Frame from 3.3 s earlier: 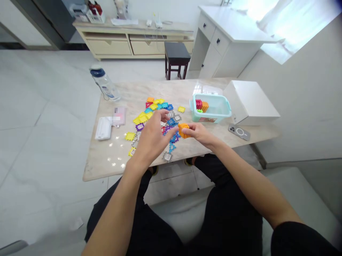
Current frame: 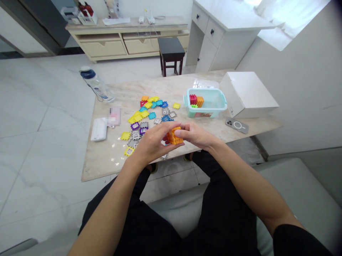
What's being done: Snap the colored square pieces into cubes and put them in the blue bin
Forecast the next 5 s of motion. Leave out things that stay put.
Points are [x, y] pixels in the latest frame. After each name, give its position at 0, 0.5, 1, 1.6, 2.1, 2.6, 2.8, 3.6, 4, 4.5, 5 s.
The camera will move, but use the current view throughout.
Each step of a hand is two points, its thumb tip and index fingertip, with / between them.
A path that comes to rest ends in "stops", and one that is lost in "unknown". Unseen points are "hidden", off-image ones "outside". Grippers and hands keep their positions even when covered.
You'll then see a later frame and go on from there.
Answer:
stack of orange square pieces: [175, 136] [177, 135] [176, 124] [172, 127] [175, 128] [189, 133] [186, 138] [185, 140] [185, 140] [198, 118] [201, 98]
left hand: [182, 143]/[184, 125] [182, 145]/[185, 124] [177, 124]/[172, 122] [176, 128]/[170, 124] [178, 126]/[175, 126] [154, 117]/[155, 118] [139, 113]/[141, 113] [102, 114]/[102, 114] [112, 116]/[113, 115] [146, 113]/[146, 113] [178, 120]/[179, 125]
right hand: [173, 133]/[168, 137] [170, 136]/[169, 135] [169, 131]/[171, 118] [169, 133]/[167, 119] [172, 133]/[169, 121] [189, 138]/[186, 130] [186, 142]/[184, 137] [186, 144]/[185, 138] [186, 143]/[186, 139] [197, 123]/[197, 118] [202, 102]/[202, 96]

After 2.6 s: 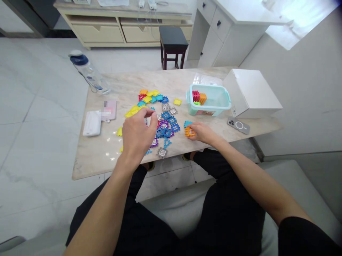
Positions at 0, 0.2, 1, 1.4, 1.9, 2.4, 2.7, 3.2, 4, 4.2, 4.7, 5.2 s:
stack of orange square pieces: [190, 132] [186, 137] [185, 139] [184, 139] [201, 116] [204, 94] stops
left hand: [155, 114]/[156, 114] [139, 109]/[141, 109] [95, 108]/[95, 107] [107, 110]/[108, 109] [147, 109]/[147, 109] [182, 119]/[182, 123] [205, 136]/[205, 139] [204, 136]/[204, 140] [201, 136]/[201, 140] [201, 136]/[200, 140] [199, 136]/[199, 140] [193, 131]/[191, 135]
right hand: [189, 137]/[186, 129] [186, 141]/[184, 136] [186, 143]/[185, 137] [186, 142]/[185, 138] [199, 121]/[199, 116] [204, 99]/[204, 93] [202, 100]/[202, 94] [203, 99]/[202, 90] [205, 102]/[209, 98] [204, 101]/[206, 98] [204, 100]/[207, 101] [207, 101]/[209, 101]

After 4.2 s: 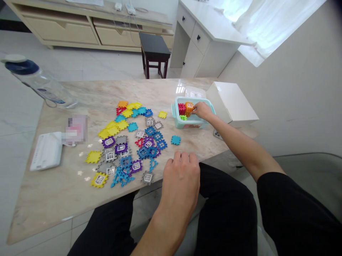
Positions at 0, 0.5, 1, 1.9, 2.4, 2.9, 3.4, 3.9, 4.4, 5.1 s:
gray square window piece: [148, 177] [148, 177] [148, 177] [148, 177] [148, 177] [147, 180] [154, 173] [151, 161] [142, 166] [148, 162]
left hand: [193, 163]/[192, 166] [191, 163]/[190, 167] [184, 158]/[181, 161] [137, 167]/[130, 166] [111, 165]/[105, 164] [120, 172]/[116, 169] [121, 168]/[114, 166] [140, 171]/[140, 158] [140, 165]/[137, 158] [133, 160]/[131, 154]
right hand: [191, 114]/[193, 111] [191, 113]/[193, 114] [193, 114]/[195, 114] [175, 146]/[173, 142] [153, 181]/[157, 172] [150, 189]/[147, 180] [157, 171]/[158, 168] [145, 163]/[148, 165] [139, 180]/[143, 173] [145, 163]/[153, 166]

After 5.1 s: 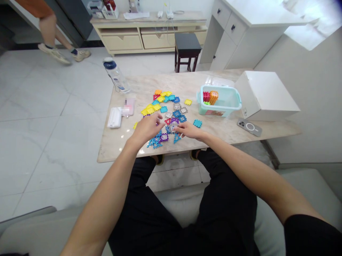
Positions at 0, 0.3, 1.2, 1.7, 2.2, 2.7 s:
gray square window piece: [174, 127] [189, 139] stops
left hand: [164, 124]/[162, 121] [164, 124]/[163, 122] [149, 121]/[147, 121] [146, 115]/[145, 116] [146, 117]/[144, 119] [151, 114]/[149, 115]
right hand: [171, 129]/[176, 134] [189, 140]/[192, 139] [169, 116]/[172, 112] [168, 118]/[171, 115] [168, 117]/[172, 114] [159, 120]/[159, 110]

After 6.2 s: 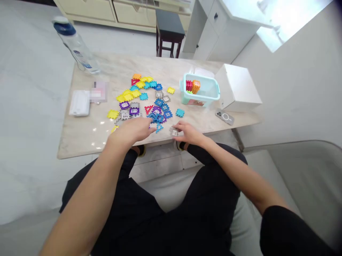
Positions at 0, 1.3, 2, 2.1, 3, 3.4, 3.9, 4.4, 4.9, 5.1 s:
gray square window piece: [174, 133] [175, 130] [175, 131] [175, 127] [183, 122] [183, 121] [183, 122] [181, 118] [182, 126] [181, 127]
gray square window piece: [174, 130] [175, 129] [175, 130] [175, 126] [186, 121] [186, 120] [185, 121] [183, 118] [182, 124] [181, 126]
left hand: [157, 129]/[152, 127] [154, 132]/[149, 129] [158, 129]/[152, 127] [159, 128]/[157, 122] [185, 131]/[187, 117] [185, 130]/[187, 115] [185, 130]/[188, 117] [173, 120]/[172, 103] [156, 112]/[155, 108] [157, 113]/[156, 109]
right hand: [175, 138]/[172, 131] [174, 133]/[178, 129] [175, 134]/[179, 131] [173, 130]/[177, 129] [182, 123]/[180, 130] [184, 120]/[176, 126] [184, 121]/[177, 126] [178, 123]/[181, 123] [183, 129]/[183, 123] [183, 130]/[183, 124]

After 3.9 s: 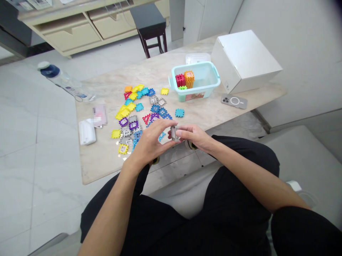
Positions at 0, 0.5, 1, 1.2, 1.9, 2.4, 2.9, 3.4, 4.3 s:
gray square window piece: [174, 133] [175, 125] [183, 127] [183, 128] [182, 130] [182, 130] [182, 130] [182, 130] [180, 138]
gray square window piece: [175, 133] [176, 125] [183, 126] [183, 127] [182, 129] [182, 129] [182, 129] [182, 129] [179, 137]
left hand: [179, 140]/[179, 125] [164, 132]/[158, 113] [145, 127]/[144, 122] [146, 128]/[146, 123] [144, 127]/[143, 124] [145, 127]/[143, 126] [145, 128]/[144, 127] [145, 128]/[144, 127] [119, 132]/[121, 131]
right hand: [174, 133]/[171, 137] [173, 131]/[178, 129] [186, 130]/[185, 123] [186, 131]/[185, 124] [186, 133]/[182, 123] [185, 133]/[183, 125] [185, 132]/[183, 126] [185, 132]/[183, 125] [158, 129]/[154, 120]

